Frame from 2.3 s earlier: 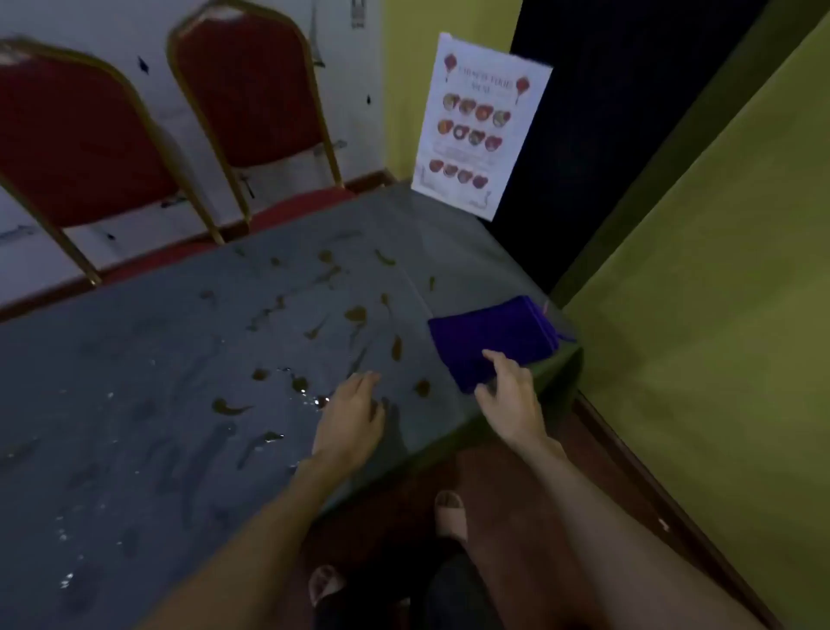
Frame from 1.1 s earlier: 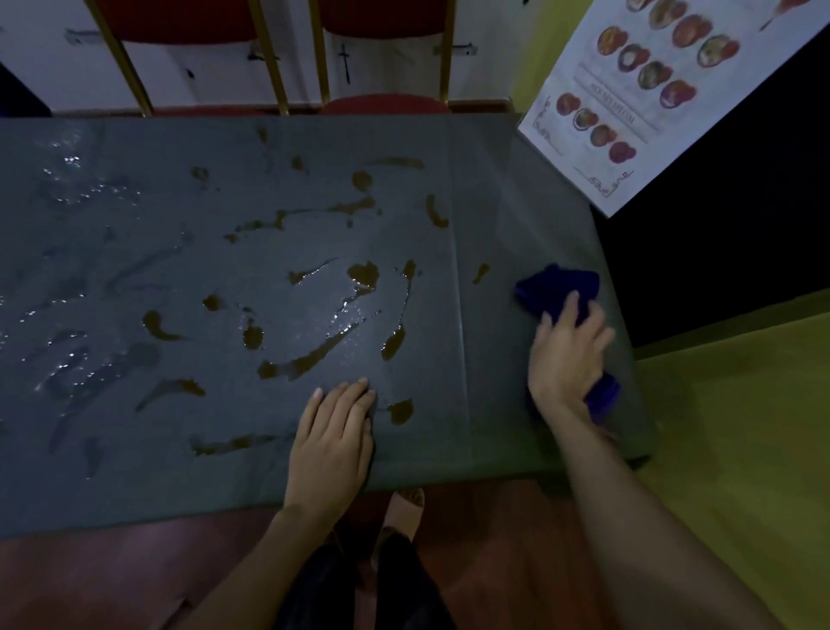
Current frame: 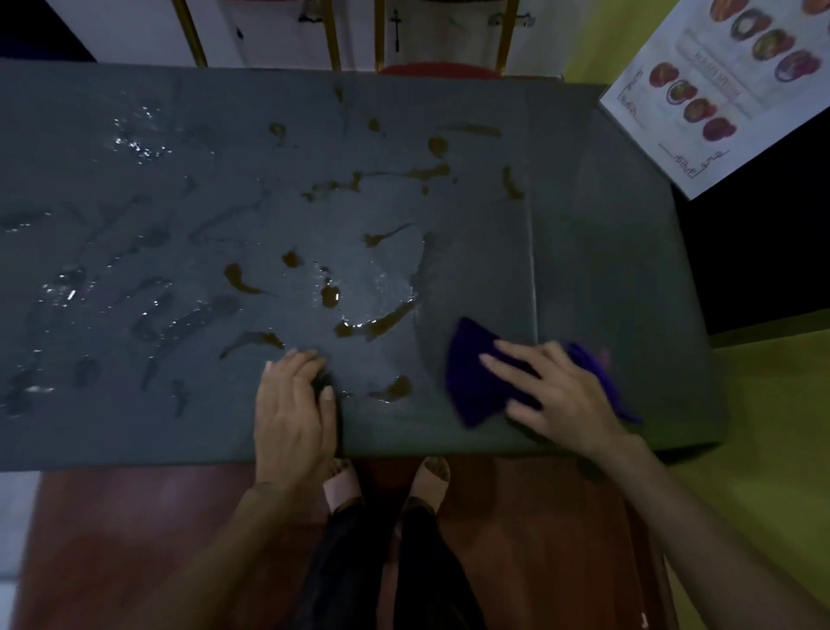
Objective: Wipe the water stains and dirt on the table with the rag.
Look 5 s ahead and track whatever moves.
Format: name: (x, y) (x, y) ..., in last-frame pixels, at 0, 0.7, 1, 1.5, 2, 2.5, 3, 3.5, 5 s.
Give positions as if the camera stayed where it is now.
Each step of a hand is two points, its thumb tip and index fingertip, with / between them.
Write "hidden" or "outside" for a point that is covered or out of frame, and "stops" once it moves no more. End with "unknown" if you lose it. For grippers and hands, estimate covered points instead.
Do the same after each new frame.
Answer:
purple rag: (512, 377) (487, 373) (443, 254) (476, 295) (343, 401) (330, 416) (597, 249) (494, 214) (439, 117)
left hand: (322, 385)/(315, 365) (269, 403)/(257, 366) (265, 402)/(251, 363) (249, 413)/(222, 371) (236, 412)/(208, 366) (220, 410)/(207, 363) (392, 285)/(373, 245) (392, 288)/(376, 251) (353, 322)/(337, 282)
right hand: (505, 394)/(490, 351) (489, 383)/(483, 341) (426, 249)/(454, 219) (469, 300)/(486, 262) (355, 422)/(323, 393) (342, 448)/(312, 415) (608, 229)/(630, 236) (502, 235)/(478, 201) (424, 105)/(444, 89)

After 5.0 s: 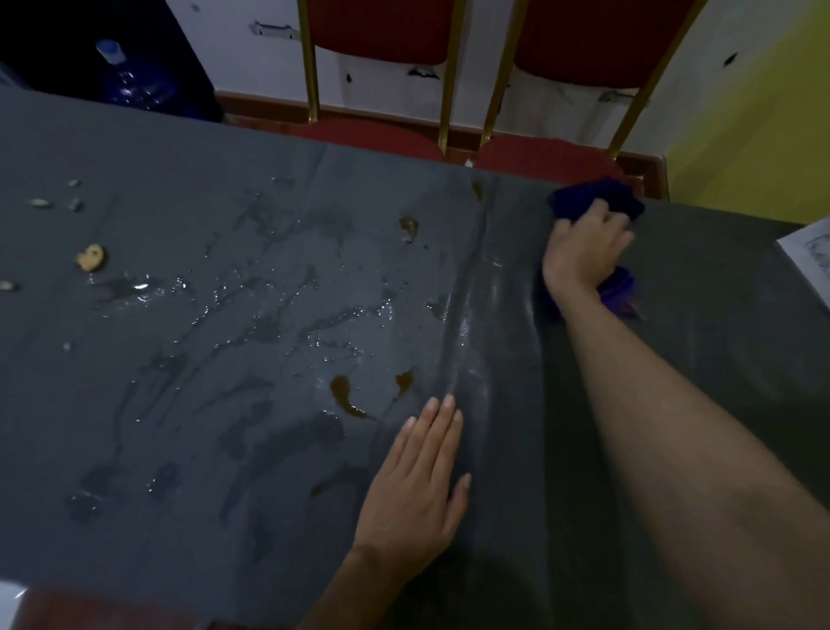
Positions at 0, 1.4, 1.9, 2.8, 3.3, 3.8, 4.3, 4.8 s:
purple rag: (593, 240) (519, 317) (530, 410) (376, 441) (510, 415) (241, 531) (311, 315) (342, 377)
left hand: (465, 473)/(450, 413) (301, 504)/(287, 446) (218, 500)/(197, 453) (164, 506)/(182, 448) (59, 441)/(77, 389) (54, 438)/(77, 388) (25, 441)/(36, 392) (5, 440)/(29, 391)
right hand: (577, 223)/(601, 208) (482, 303)/(507, 275) (515, 420)/(516, 363) (334, 454)/(360, 402) (487, 397)/(524, 392) (237, 565)/(199, 522) (282, 322)/(300, 280) (332, 381)/(340, 338)

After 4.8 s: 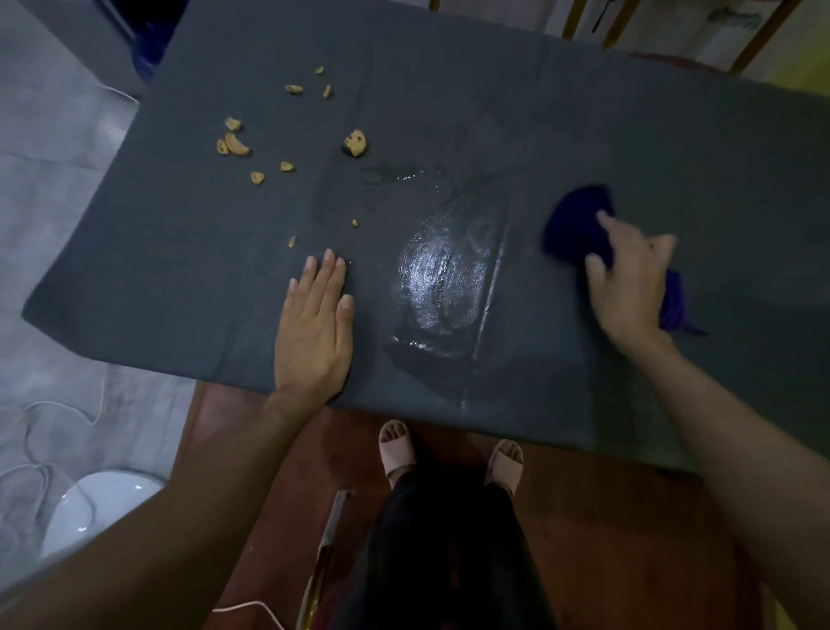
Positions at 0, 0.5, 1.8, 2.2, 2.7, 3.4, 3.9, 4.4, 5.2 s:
purple rag: (607, 253) (506, 395) (618, 111) (625, 146) (469, 126) (504, 172) (491, 158) (476, 152) (447, 219)
left hand: (341, 294)/(336, 259) (329, 290)/(331, 259) (434, 210)/(421, 183) (433, 212)/(421, 185) (431, 213)/(421, 184) (417, 212)/(410, 182) (280, 251)/(264, 226) stops
right hand: (597, 257)/(608, 218) (496, 411)/(472, 385) (591, 100)/(611, 72) (624, 140)/(629, 93) (465, 150)/(445, 105) (504, 188)/(473, 157) (463, 159)/(463, 125) (442, 143)/(441, 111) (451, 221)/(435, 197)

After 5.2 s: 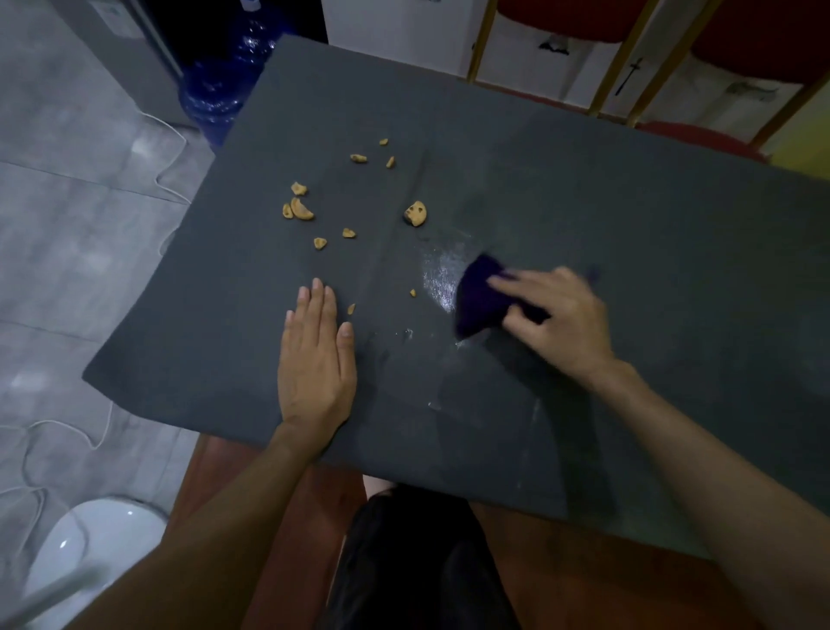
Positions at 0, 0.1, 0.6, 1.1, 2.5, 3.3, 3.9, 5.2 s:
purple rag: (508, 296) (563, 280) (516, 367) (423, 397) (488, 169) (483, 212) (421, 260) (423, 299)
cookie crumbs: (349, 212) (349, 212) (349, 212) (349, 212) (349, 212) (337, 252) (335, 249) (327, 254)
left hand: (341, 323)/(323, 288) (340, 323)/(322, 289) (304, 356)/(290, 317) (293, 350)/(291, 317) (264, 240)/(255, 210) (263, 242)/(256, 210) (257, 238)/(256, 208) (244, 253)/(250, 211)
right hand: (512, 298)/(498, 273) (550, 280)/(554, 248) (503, 369)/(488, 343) (412, 424)/(388, 410) (466, 144)/(512, 119) (487, 205)/(491, 149) (399, 247)/(426, 214) (392, 288)/(432, 254)

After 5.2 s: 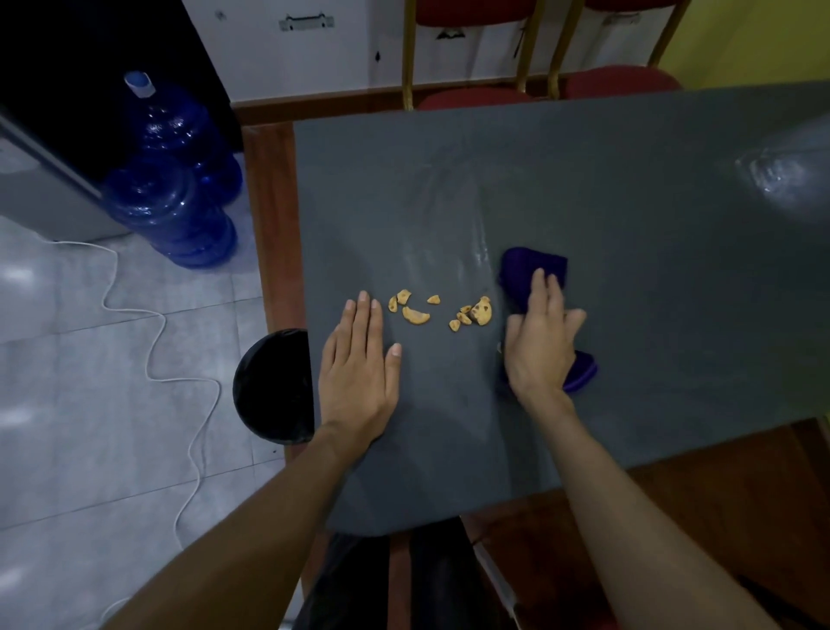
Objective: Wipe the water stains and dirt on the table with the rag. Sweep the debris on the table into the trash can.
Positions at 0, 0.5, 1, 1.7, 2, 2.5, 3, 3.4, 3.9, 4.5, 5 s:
purple rag: (541, 312) (436, 309) (447, 342) (474, 325) (483, 328) (483, 328) (483, 328) (483, 328) (483, 328) (483, 328) (476, 322)
black trash can: (276, 386) (276, 386) (276, 386) (276, 386) (276, 386) (276, 386) (286, 387) (285, 381) (176, 375) (144, 377) (193, 364)
cookie crumbs: (444, 310) (389, 313) (389, 323) stops
left hand: (390, 344)/(367, 303) (377, 345)/(355, 305) (362, 362)/(353, 323) (368, 361)/(358, 321) (276, 376)/(260, 338) (179, 438)/(155, 419) (247, 420)/(231, 420) (262, 422)/(245, 418) (129, 442)/(101, 420) (69, 462)/(30, 424) (110, 439)/(71, 404)
right hand: (524, 315)/(545, 272) (420, 316)/(433, 267) (425, 351)/(449, 300) (452, 326)/(475, 276) (386, 307)/(393, 256) (221, 360)/(215, 326) (306, 346)/(316, 326) (311, 348)/(320, 333) (239, 323)/(252, 304) (263, 304)/(275, 258) (469, 321)/(482, 280)

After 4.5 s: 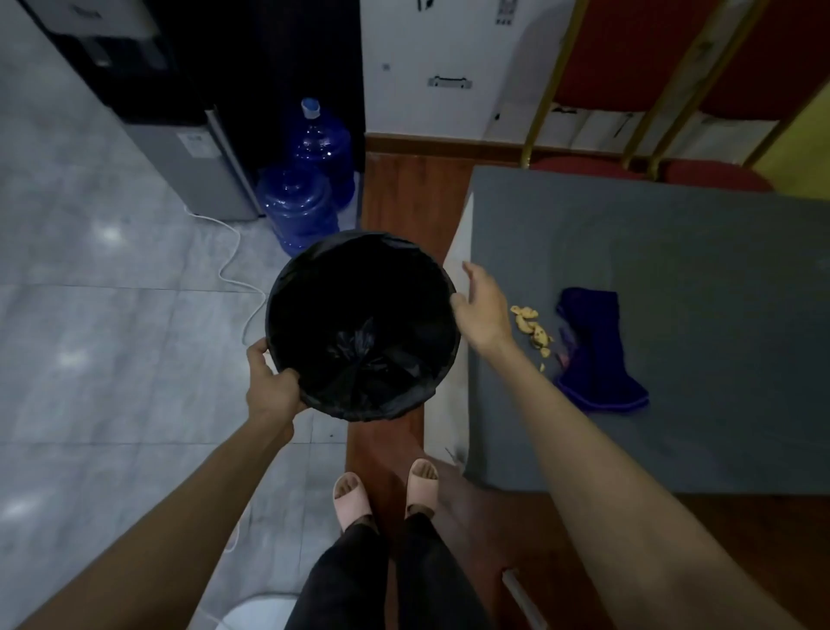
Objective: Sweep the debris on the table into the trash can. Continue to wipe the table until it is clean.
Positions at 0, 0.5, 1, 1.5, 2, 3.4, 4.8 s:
purple rag: (597, 351) (595, 345) (556, 307) (617, 359) (484, 331) hidden (553, 315)
black trash can: (363, 325) (389, 325) (390, 325) (391, 324) (391, 324) (369, 350) (388, 347)
cookie crumbs: (533, 330) (533, 330) (525, 334) (378, 350) stops
left hand: (298, 374)/(277, 340) (326, 364)/(304, 333) (325, 371)/(304, 333) (324, 367)/(307, 330) (332, 363)/(315, 330) (331, 389)/(320, 369) (376, 362)/(372, 342)
right hand: (460, 292)/(469, 262) (596, 341)/(611, 312) (567, 316)/(541, 283) (609, 365)/(631, 336) (509, 313)/(521, 279) (407, 320)/(419, 315) (438, 288)/(445, 251)

